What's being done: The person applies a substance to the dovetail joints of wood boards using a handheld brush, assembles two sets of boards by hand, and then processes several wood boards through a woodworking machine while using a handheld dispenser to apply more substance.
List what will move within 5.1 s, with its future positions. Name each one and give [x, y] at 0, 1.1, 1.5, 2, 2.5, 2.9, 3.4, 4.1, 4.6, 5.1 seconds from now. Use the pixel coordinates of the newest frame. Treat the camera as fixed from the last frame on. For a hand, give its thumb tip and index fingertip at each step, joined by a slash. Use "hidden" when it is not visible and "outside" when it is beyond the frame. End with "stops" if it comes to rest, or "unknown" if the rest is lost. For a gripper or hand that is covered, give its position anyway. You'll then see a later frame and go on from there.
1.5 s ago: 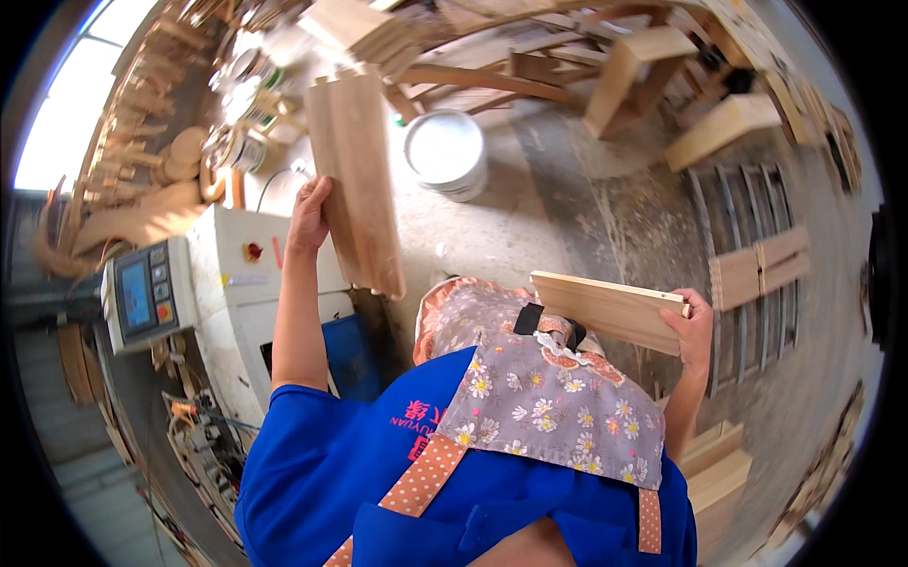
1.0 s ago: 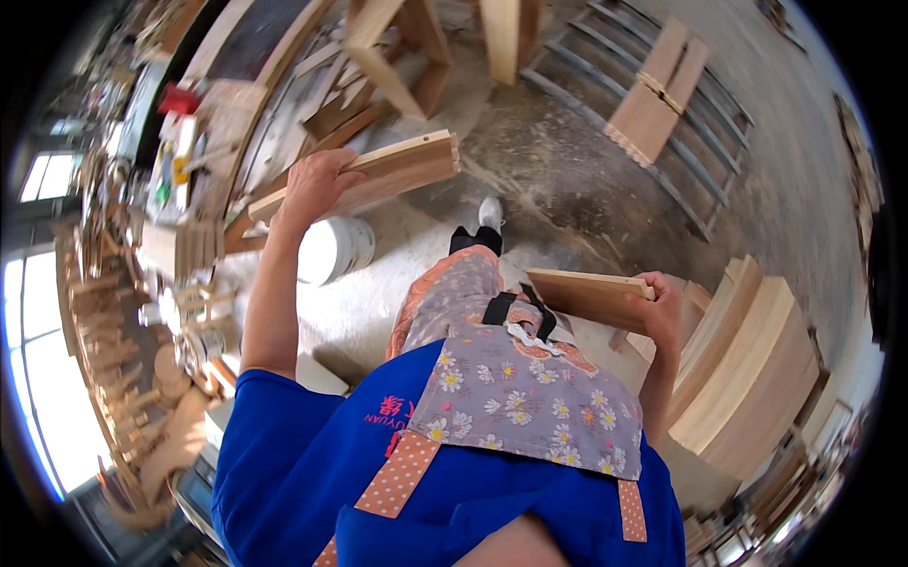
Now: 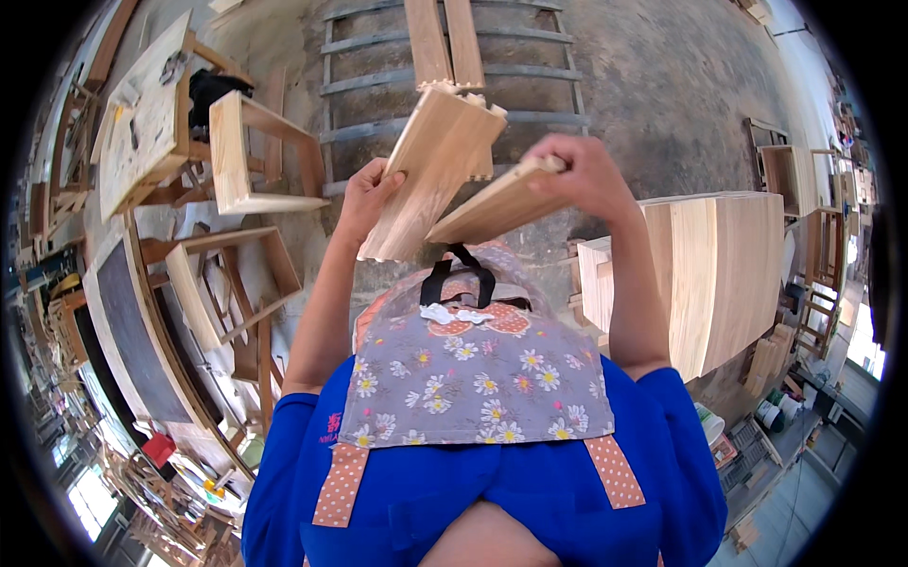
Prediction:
dovetailed wood board: [428, 170] [441, 146] [440, 140] [416, 163] [377, 159] [389, 136] [372, 129] [393, 135] [376, 177] [472, 234]
dovetailed wood board: [497, 204] [471, 159] [468, 140] [436, 165] [491, 142] [439, 124] [404, 119] [422, 127] [393, 175] [471, 230]
left hand: [402, 179]/[403, 176] [434, 182]/[431, 161] [440, 104]/[442, 93] [409, 104]/[430, 98] [295, 145]/[407, 110] [332, 129]/[417, 110] [378, 146]/[415, 110] [431, 180]/[416, 104] [346, 172]/[383, 135] [417, 335]/[419, 345]
right hand: [538, 189]/[536, 168] [556, 70]/[581, 38] [488, 129]/[466, 127] [435, 160]/[437, 127] [546, 143]/[450, 134] [451, 179]/[445, 116] [406, 206]/[442, 98] unknown

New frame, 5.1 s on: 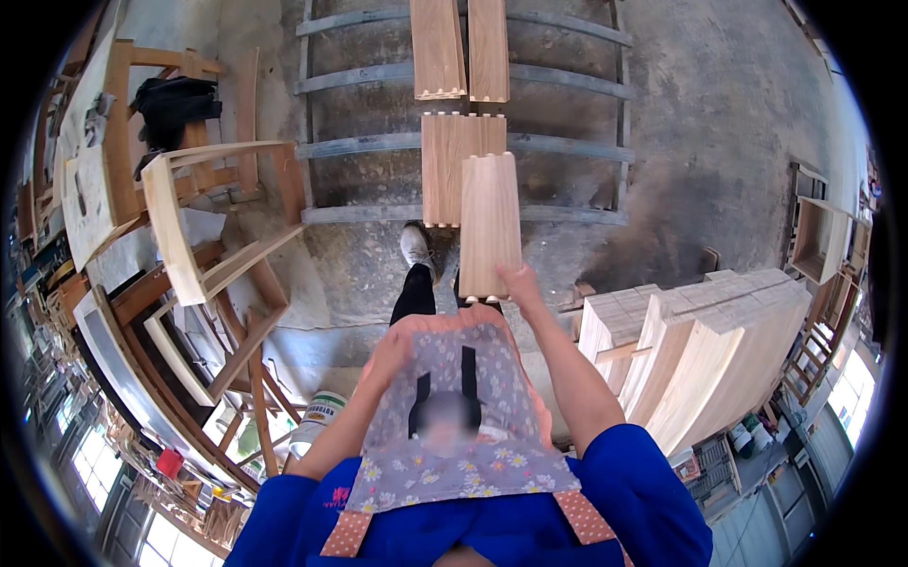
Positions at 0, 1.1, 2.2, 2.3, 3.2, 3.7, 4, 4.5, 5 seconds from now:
dovetailed wood board: [490, 230] [485, 168] hidden hidden hidden hidden hidden hidden hidden
dovetailed wood board: [490, 224] [480, 167] hidden hidden hidden hidden hidden hidden hidden
left hand: [407, 331]/[408, 340] [425, 345]/[431, 348] [370, 504]/[372, 495] [360, 519]/[362, 509] [283, 552]/[281, 541] [284, 548]/[278, 532] [283, 546]/[279, 530] [296, 556]/[284, 543] [308, 562]/[288, 540]
right hand: [494, 265]/[500, 261] [554, 250]/[555, 245] [296, 486]/[297, 476] [287, 506]/[287, 495] [263, 525]/[254, 516] [286, 550]/[273, 547] [282, 554]/[271, 535] [262, 540]/[268, 530] [262, 541]/[273, 535]

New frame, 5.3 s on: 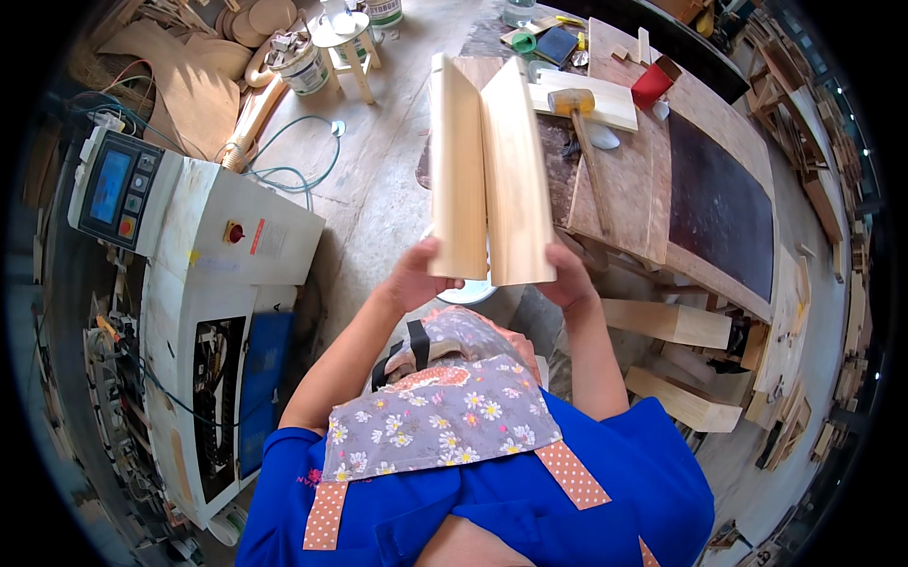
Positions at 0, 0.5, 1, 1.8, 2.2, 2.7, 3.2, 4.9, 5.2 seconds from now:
plain wide wood board: [458, 170] [475, 169] [259, 337] [211, 510] [190, 493] [171, 453] stops
plain wide wood board: [516, 173] [505, 169] [274, 304] [202, 495] [188, 484] [174, 450] stops
orange air blow gun with hose: [106, 329] [106, 329] [106, 329] [106, 329] [106, 329] [106, 329] [106, 329] [67, 376] [136, 415]
left hand: [442, 242]/[470, 218] [501, 268]/[472, 214] [355, 374]/[322, 327] [234, 501]/[230, 491] [195, 491]/[201, 483] [172, 448]/[176, 446] [161, 444]/[162, 439] unknown
right hand: [545, 248]/[514, 212] [516, 252]/[497, 208] [341, 409]/[308, 333] [214, 507]/[215, 492] [176, 471]/[182, 470] [158, 418]/[161, 408] [158, 415]/[162, 402] [71, 394]/[69, 380] [144, 419]/[149, 416]

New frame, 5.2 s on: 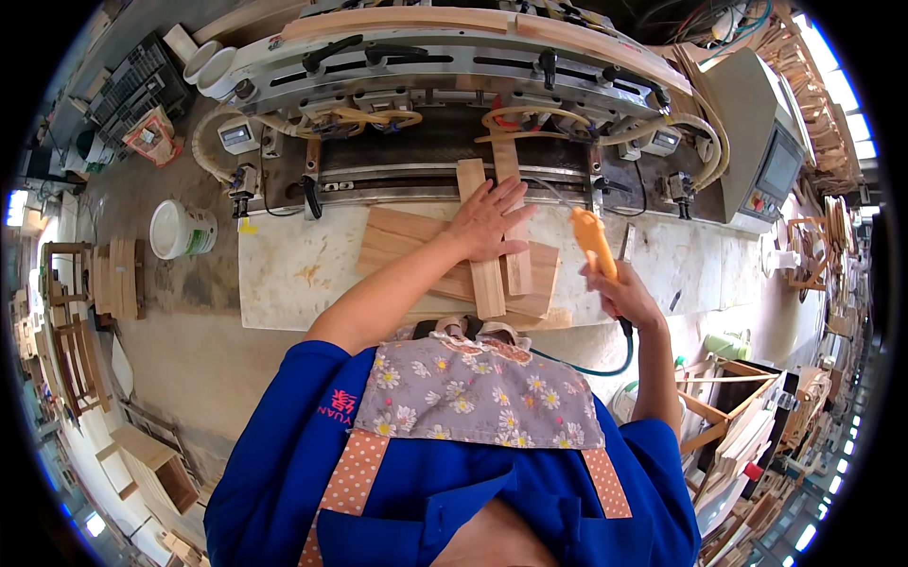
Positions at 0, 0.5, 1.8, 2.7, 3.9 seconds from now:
short pale wood strip: [481, 238] [479, 241] [472, 253] [468, 252] [475, 231]
short pinkish wood strip: [512, 213] [498, 201] [482, 191] [477, 191] [496, 165]
orange air blow gun with hose: [594, 244] [655, 255] outside [736, 72] [709, 178]
left hand: [523, 245]/[531, 205] [508, 234]/[516, 201] [501, 210]/[497, 173] [494, 206]/[492, 168] [473, 242]/[455, 214]
right hand: [597, 276]/[590, 274] [634, 288]/[631, 296] outside [731, 70]/[739, 106] [510, 211]/[530, 195]

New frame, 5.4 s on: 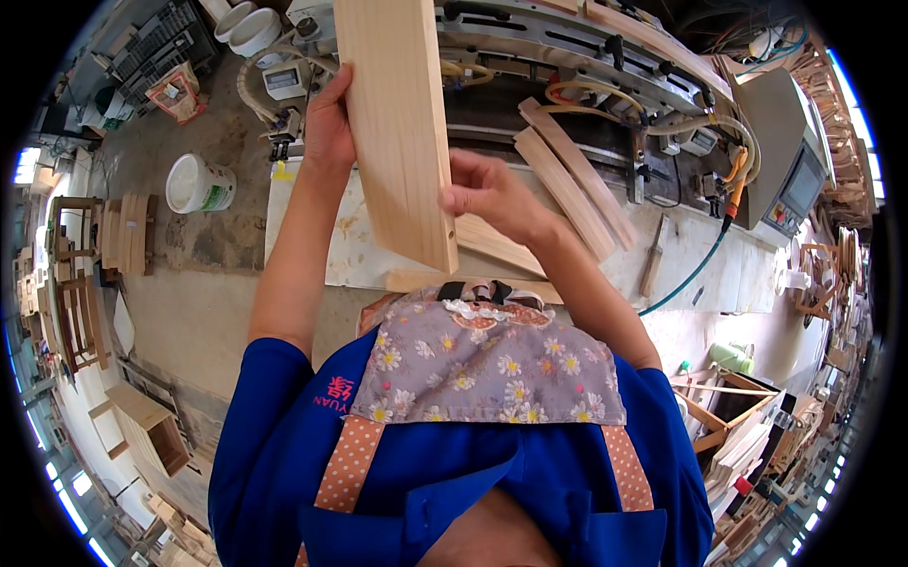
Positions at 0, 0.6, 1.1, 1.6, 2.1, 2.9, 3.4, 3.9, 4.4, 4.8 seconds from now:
plain wide wood board: [397, 120] outside outside outside outside outside outside outside stops
right hand: [438, 198]/[420, 170] outside outside outside outside outside unknown

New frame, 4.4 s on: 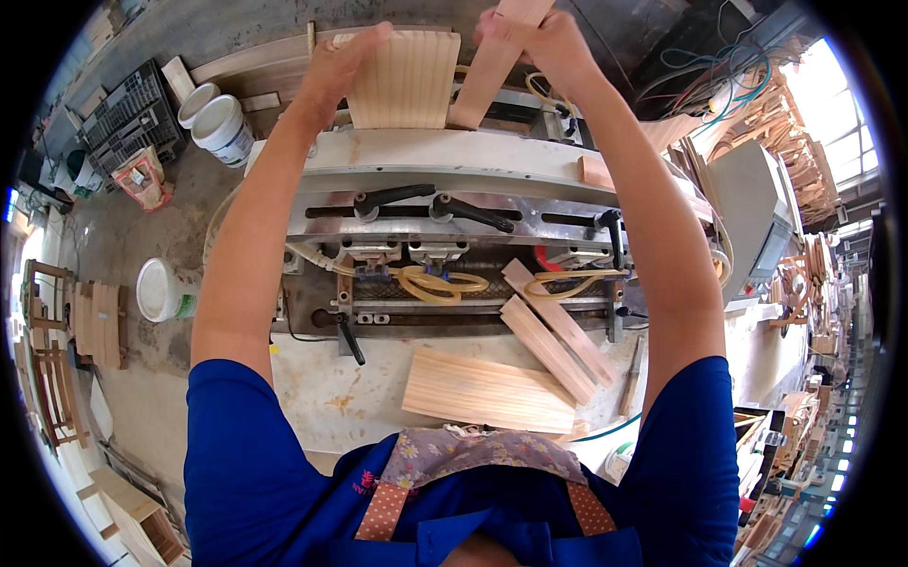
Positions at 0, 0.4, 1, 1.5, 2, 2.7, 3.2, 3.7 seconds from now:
long pinkish wood strip: [497, 54] [486, 57] [476, 77] [474, 78] [474, 79] [472, 76] [481, 77] [474, 79]
left hand: [386, 32]/[382, 46] [381, 31]/[377, 48] [387, 41]/[385, 43] [396, 74]/[391, 60] [421, 37]/outside [275, 126]/[245, 80] [256, 333]/[269, 336] [255, 333]/[273, 331]
right hand: [485, 28]/[486, 17] [495, 38]/[490, 13] [456, 108]/[456, 98] [452, 109]/[457, 103] [446, 108]/[455, 105] [445, 107]/[450, 98] [453, 108]/[458, 82] [445, 30]/[448, 15]

